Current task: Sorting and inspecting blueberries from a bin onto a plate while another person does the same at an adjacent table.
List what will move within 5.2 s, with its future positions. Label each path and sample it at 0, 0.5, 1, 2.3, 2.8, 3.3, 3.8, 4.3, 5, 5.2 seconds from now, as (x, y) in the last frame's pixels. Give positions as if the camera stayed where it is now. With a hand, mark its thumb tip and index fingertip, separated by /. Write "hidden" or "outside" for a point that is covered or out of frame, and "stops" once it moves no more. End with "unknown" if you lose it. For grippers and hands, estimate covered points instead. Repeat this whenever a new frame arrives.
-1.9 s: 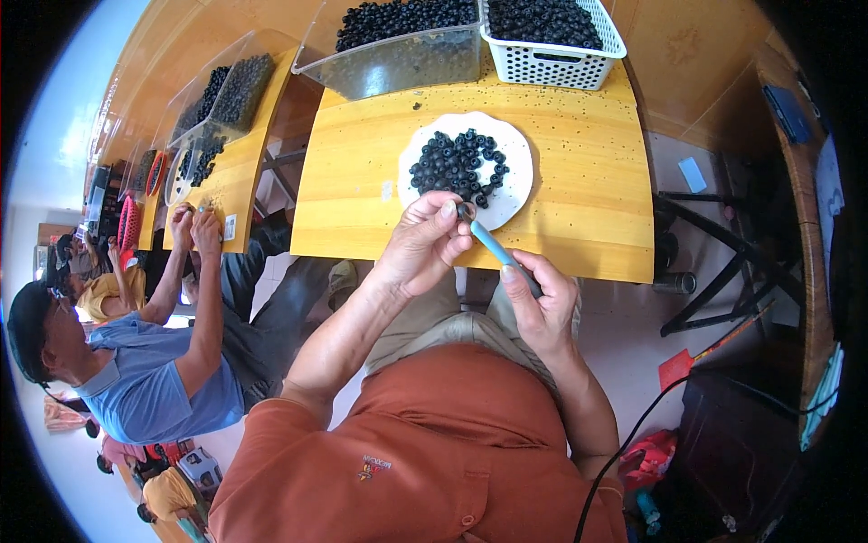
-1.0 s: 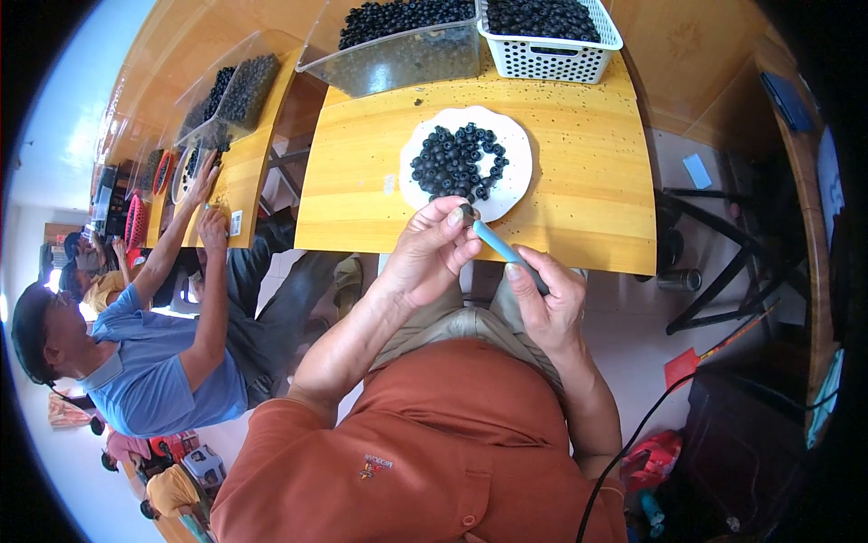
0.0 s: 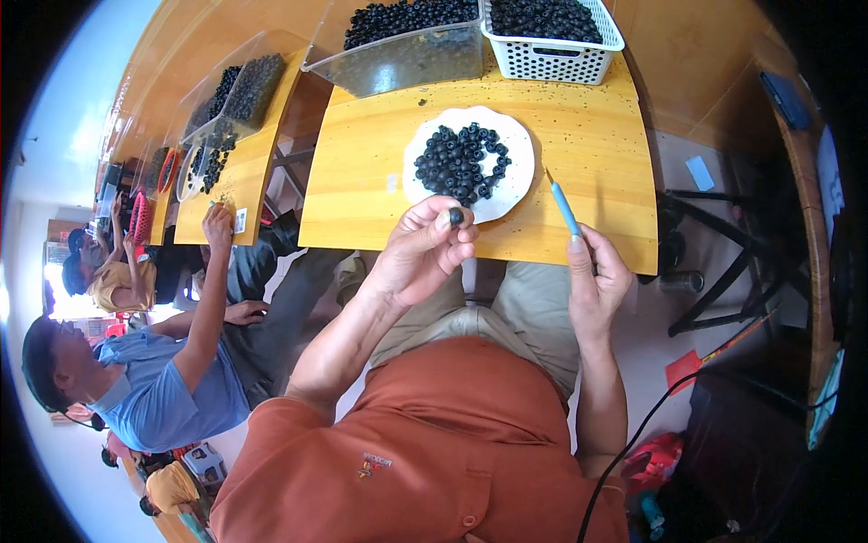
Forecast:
small knife with light blue handle: (568, 217) (571, 224) (577, 243) (581, 257) (568, 248) (513, 227) (472, 220) (467, 225) (522, 220) (566, 186)
dark round berry: (456, 216) (468, 193) hidden hidden hidden hidden hidden hidden hidden hidden
dark round berry: hidden hidden hidden hidden (490, 172) (449, 174) (426, 184) (424, 191) (406, 207) (398, 205)
left hand: (442, 225)/(454, 206) (455, 193)/(465, 184) (526, 26)/(521, 15) (502, 166)/(510, 156) (483, 172)/(487, 166) (432, 175)/(440, 161) (410, 189)/(424, 175) (409, 194)/(422, 184) (393, 209)/(405, 202) (385, 206)/(396, 199)
right hand: (573, 239)/(573, 226) (577, 246)/(577, 235) (580, 264)/(578, 254) (582, 278)/(580, 268) (568, 269)/(568, 258) (518, 249)/(522, 235) (478, 239)/(487, 224) (475, 243)/(483, 227) (517, 221)/(529, 206) (568, 210)/(573, 200)

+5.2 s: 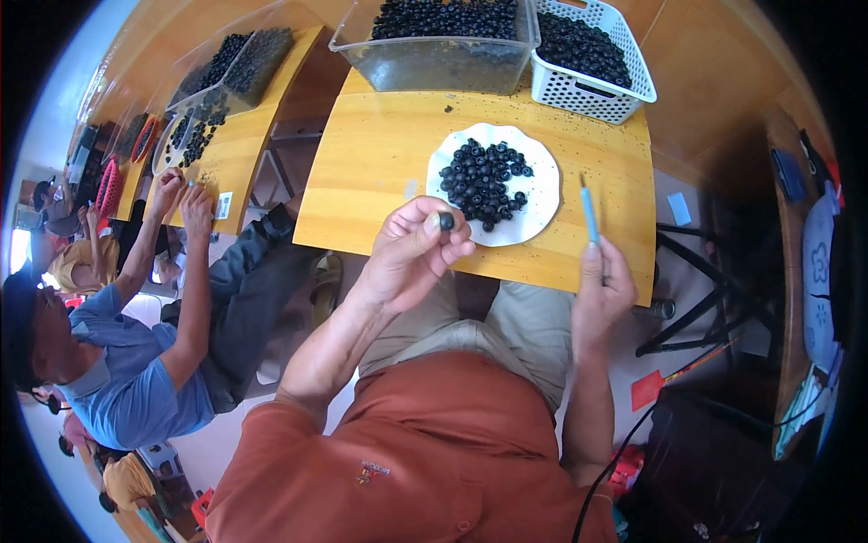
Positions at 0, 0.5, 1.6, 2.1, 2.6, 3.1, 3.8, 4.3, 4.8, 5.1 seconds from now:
small knife with light blue handle: (591, 223) (562, 237) (582, 283) (583, 290) (580, 291) (576, 287) (541, 259) (525, 261) (563, 247) (557, 257)
dark round berry: hidden hidden hidden hidden hidden (521, 188) (501, 211) (497, 224) (490, 247) (489, 235)
left hand: (431, 221)/(444, 215) (445, 214)/(455, 206) (585, 56)/(576, 42) (521, 164)/(528, 152) (517, 182)/(528, 169) (517, 198)/(524, 184) (489, 213)/(495, 200) (486, 224)/(491, 212) (482, 244)/(487, 233) (480, 238)/(479, 225)
right hand: (592, 246)/(594, 236) (563, 261)/(566, 250) (581, 302)/(579, 294) (583, 309)/(582, 300) (579, 310)/(578, 302) (577, 307)/(575, 297) (545, 282)/(548, 268) (532, 282)/(536, 268) (570, 268)/(569, 259) (565, 281)/(567, 266)

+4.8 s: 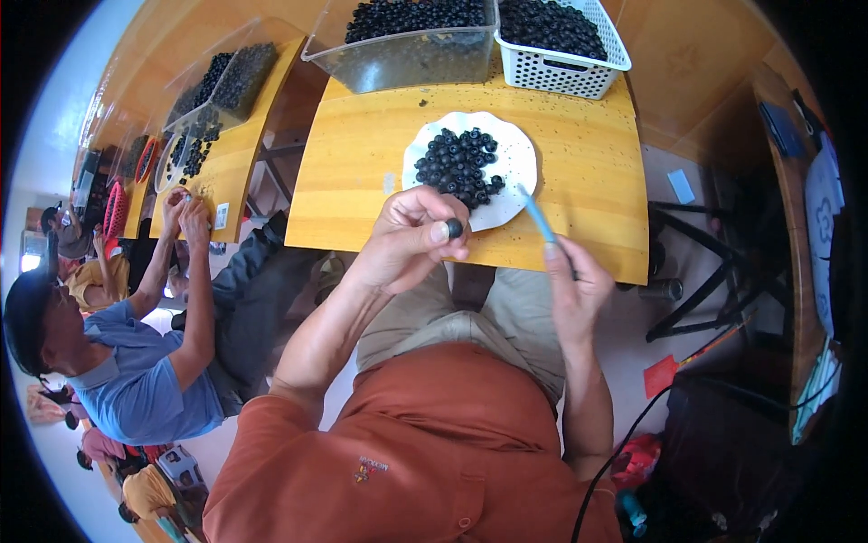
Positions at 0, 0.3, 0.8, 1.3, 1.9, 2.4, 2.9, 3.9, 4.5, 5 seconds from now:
small knife with light blue handle: (542, 225) (534, 236) (520, 252) (531, 253) (559, 277) (567, 283) (559, 286) (547, 264) (505, 238) (496, 242)
dark round berry: (453, 228) (455, 217) (463, 221) (471, 226) hidden hidden hidden hidden hidden hidden
dark round berry: hidden hidden hidden hidden hidden hidden hidden (479, 193) (460, 191) (463, 201)
left hand: (445, 226)/(449, 215) (445, 221)/(444, 208) (453, 226)/(457, 205) (464, 230)/(469, 216) (539, 38)/(534, 22) (488, 187)/(499, 175) (496, 190)/(505, 181) (476, 194)/(482, 188) (443, 194)/(452, 179) (444, 203)/(459, 191)
right hand: (551, 246)/(551, 237) (544, 259)/(547, 245) (528, 274)/(531, 259) (540, 276)/(542, 262) (565, 296)/(564, 286) (571, 302)/(567, 291) (563, 304)/(561, 294) (552, 284)/(551, 272) (513, 260)/(519, 246) (502, 263)/(511, 248)

